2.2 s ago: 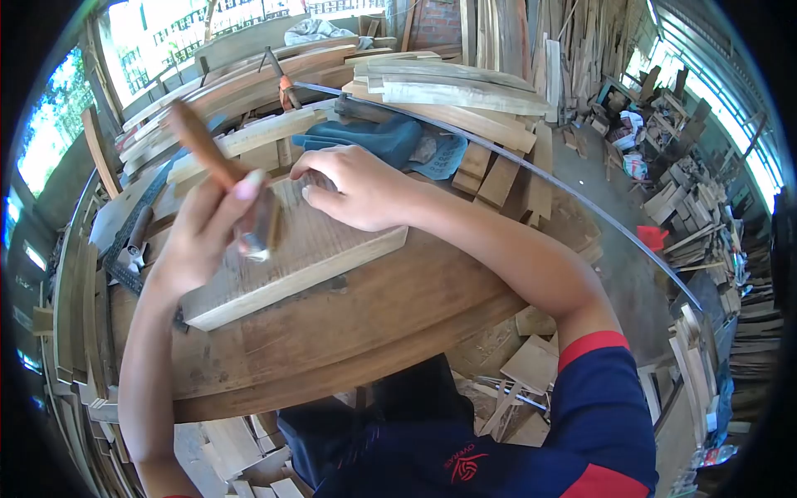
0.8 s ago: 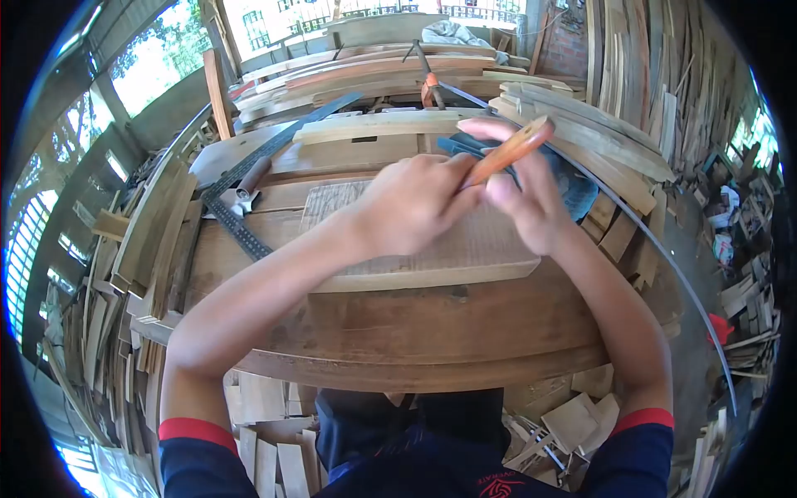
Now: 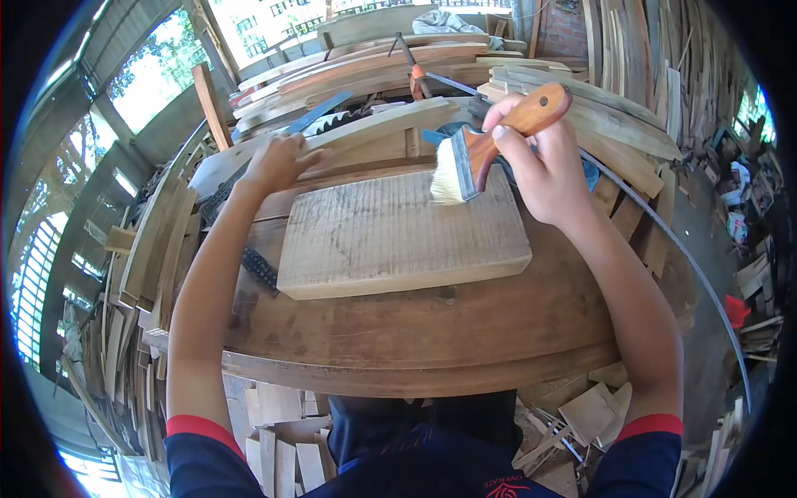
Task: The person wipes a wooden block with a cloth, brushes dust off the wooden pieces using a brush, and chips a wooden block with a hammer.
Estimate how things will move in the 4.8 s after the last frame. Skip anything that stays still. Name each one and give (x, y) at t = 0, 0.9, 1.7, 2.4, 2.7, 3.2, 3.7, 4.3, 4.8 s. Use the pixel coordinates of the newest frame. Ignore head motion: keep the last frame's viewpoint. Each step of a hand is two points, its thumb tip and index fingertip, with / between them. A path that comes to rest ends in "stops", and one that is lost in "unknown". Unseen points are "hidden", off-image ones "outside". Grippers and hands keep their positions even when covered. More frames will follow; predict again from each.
wooden-handled paint brush: (491, 143) (487, 148) (486, 150) (480, 149) (481, 151) (483, 152) (626, 87) (484, 145) (488, 154)
narrow pale wooden strip: (371, 127) (328, 123) (321, 126) (316, 133) (321, 131) (317, 124) (391, 159) (388, 166) (386, 173)
left hand: (326, 155)/(299, 145) (299, 152)/(276, 153) (304, 154)/(279, 146) (313, 158)/(287, 152) (313, 158)/(287, 152) (305, 151)/(278, 160) (337, 180)/(322, 141) (346, 198)/(339, 154) (352, 207)/(349, 173)
right hand: (500, 130)/(495, 130) (488, 135)/(484, 133) (490, 136)/(482, 136) (484, 137)/(477, 134) (484, 137)/(477, 134) (481, 141)/(476, 138) (639, 58)/(628, 55) (477, 128)/(479, 132) (474, 137)/(485, 141)

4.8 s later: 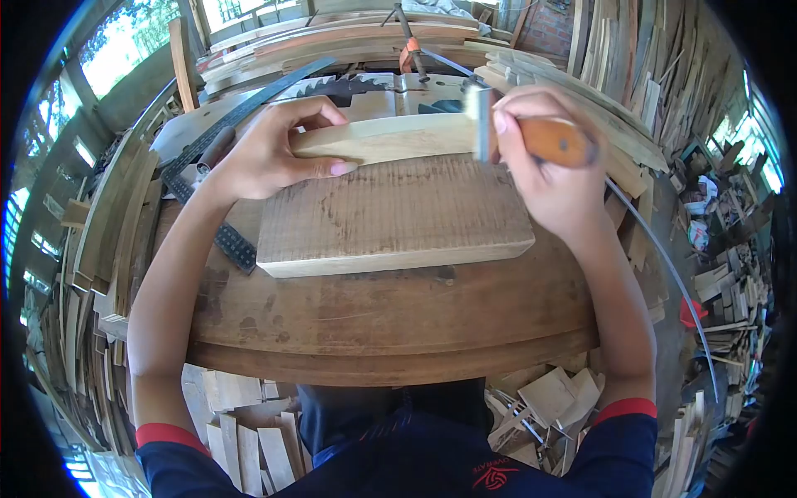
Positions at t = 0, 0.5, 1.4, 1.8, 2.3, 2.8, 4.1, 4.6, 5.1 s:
wooden-handled paint brush: (517, 134) (543, 129) (444, 167) (341, 106) (335, 96) (306, 87) (512, 143) (494, 150) (528, 150)
narrow pale wooden strip: (398, 138) (405, 155) (465, 147) (393, 145) (392, 148) (382, 147) (373, 158) (382, 151) (395, 162)
left hand: (347, 174)/(345, 136) (343, 185)/(355, 139) (392, 188)/(416, 113) (326, 133)/(323, 115) (354, 125)/(354, 113) (321, 97)/(306, 104) (384, 153)/(404, 106) (388, 167)/(360, 135) (392, 168)/(373, 138)
right hand: (506, 115)/(515, 121) (521, 103)/(528, 109) (419, 188)/(436, 139) (474, 148)/(484, 107) (463, 169)/(465, 129) (461, 161)/(462, 135) (511, 105)/(496, 94) (481, 117)/(487, 115) (512, 113)/(516, 121)

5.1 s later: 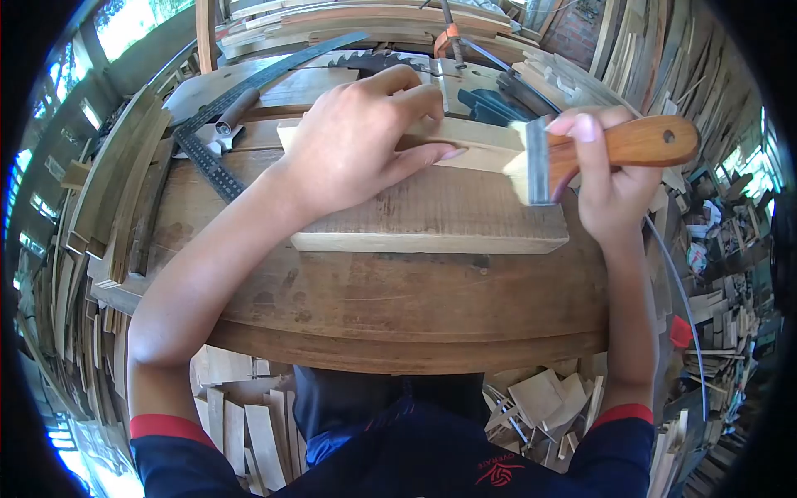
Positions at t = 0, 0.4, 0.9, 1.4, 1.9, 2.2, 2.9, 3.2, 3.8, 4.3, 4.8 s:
wooden-handled paint brush: (585, 152) (591, 147) (593, 117) (548, 134) (375, 81) (453, 136) (327, 68) (507, 142) (589, 146) (597, 136) (588, 139)
narrow pale wooden strip: (448, 142) (445, 142) (457, 145) (456, 146) (458, 140) (437, 130) (427, 136) (422, 135) (434, 141) (442, 140) (453, 132)
left hand: (445, 148)/(429, 114) (448, 159)/(432, 120) (448, 168)/(436, 120) (453, 180)/(448, 122) (407, 104)/(402, 81) (453, 131)/(447, 92) (367, 50)/(323, 73) (487, 163)/(483, 102) (432, 163)/(407, 118) (439, 153)/(406, 125) (438, 158)/(447, 114)
right hand: (577, 114)/(576, 122) (569, 116)/(575, 131) (556, 116)/(581, 127) (529, 150)/(549, 123) (527, 151)/(538, 105) (510, 167)/(530, 141) (505, 160)/(523, 139) (499, 169)/(519, 103) (545, 138)/(557, 131) (578, 110)/(580, 126) (564, 116)/(566, 128)

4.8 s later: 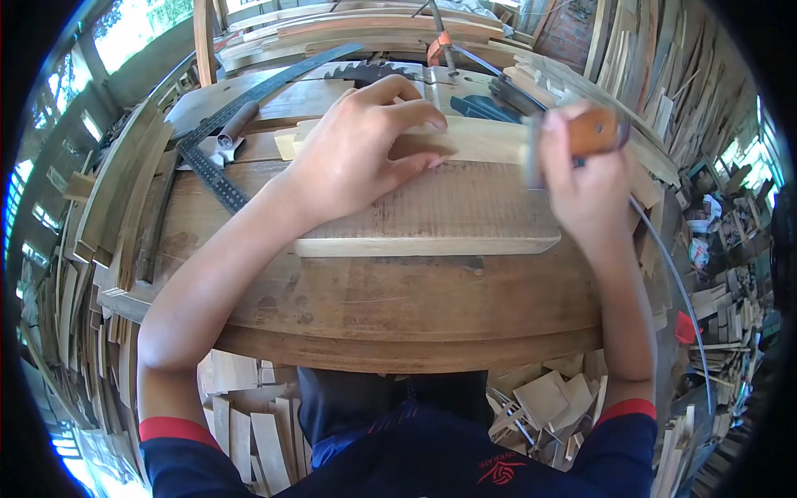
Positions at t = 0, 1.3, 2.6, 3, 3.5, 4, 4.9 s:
wooden-handled paint brush: (573, 139) (403, 144) (430, 210) (490, 225) (477, 246) (475, 239) (473, 239)
wide thick wooden block: (427, 207) (427, 207) (427, 207) (386, 205) (398, 217) (409, 213) (404, 211)
narrow pale wooden strip: (442, 139) (459, 138) (405, 128) (392, 130) (386, 141) (376, 135) (151, 143)
left hand: (429, 164)/(436, 122) (452, 159)/(429, 141) (400, 132)/(376, 118) (391, 135)/(335, 141) (396, 149)/(354, 144) (358, 153)/(348, 127) (161, 151)/(140, 156)
right hand: (548, 118)/(551, 130) (490, 161)/(513, 129) (454, 253)/(427, 212) (452, 273)/(482, 210) (450, 252)/(459, 206) (458, 254)/(433, 190) (460, 255)/(431, 189)

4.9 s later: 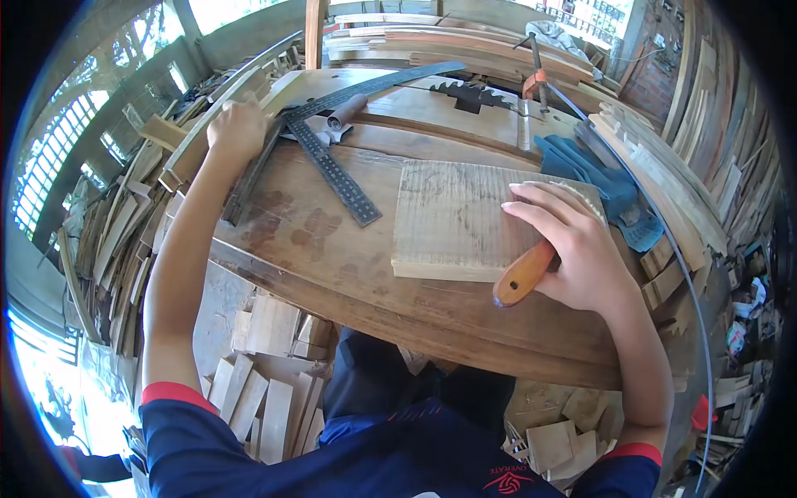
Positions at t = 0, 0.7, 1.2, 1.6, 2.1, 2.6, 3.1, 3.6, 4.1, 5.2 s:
wooden-handled paint brush: (538, 258) (540, 260) (606, 191) (630, 233) (629, 263) stops
wide thick wooden block: (486, 222) (495, 227) (507, 236) stops
narrow pale wooden strip: (264, 106) (267, 114) (251, 142) stops
claw hammer: (252, 172) (242, 159) (236, 150) (290, 73) (642, 199) (710, 199) (706, 202) (647, 144) (633, 177) (601, 148)
grey-streaked wooden plank: (675, 164) (675, 164) (675, 164) (675, 164) (675, 164) (672, 153) (616, 86) (510, 174) (507, 173) (522, 169)
left hand: (270, 116)/(247, 114) (287, 147)/(260, 155) (262, 112)/(239, 135) (288, 36)/(274, 73) (657, 184)/(614, 182) (659, 144)/(631, 122) (602, 84)/(557, 57) (455, 164)/(417, 143) (463, 164)/(446, 136) (512, 180)/(471, 147)
right hand: (524, 269)/(515, 206) (519, 270)/(526, 205) (582, 195)/(616, 205) (609, 199)/(647, 224) (653, 152)/(607, 142) (723, 162)/(704, 170) (715, 153)/(703, 157) (659, 170)/(650, 151) (659, 191)/(654, 177) (625, 171)/(621, 158)

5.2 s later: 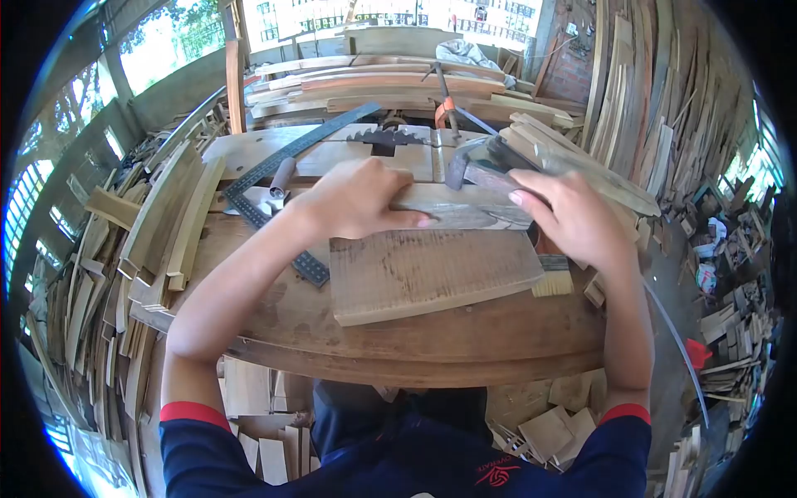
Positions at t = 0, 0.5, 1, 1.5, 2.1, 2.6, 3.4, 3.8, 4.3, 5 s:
claw hammer: (496, 181) (493, 190) (511, 192) (517, 194) (508, 192) (516, 200) (508, 194) (517, 191) stops
grey-streaked wooden plank: (436, 207) (431, 207) (442, 209) (453, 203) (404, 189) stops
right hand: (526, 191)/(524, 177) (519, 202)/(519, 187) (531, 207)/(527, 190) (539, 213)/(537, 196) (527, 211)/(525, 198) (528, 213)/(527, 196) (528, 208)/(527, 192) (541, 204)/(544, 192) (540, 202)/(539, 193) (540, 203)/(541, 184)

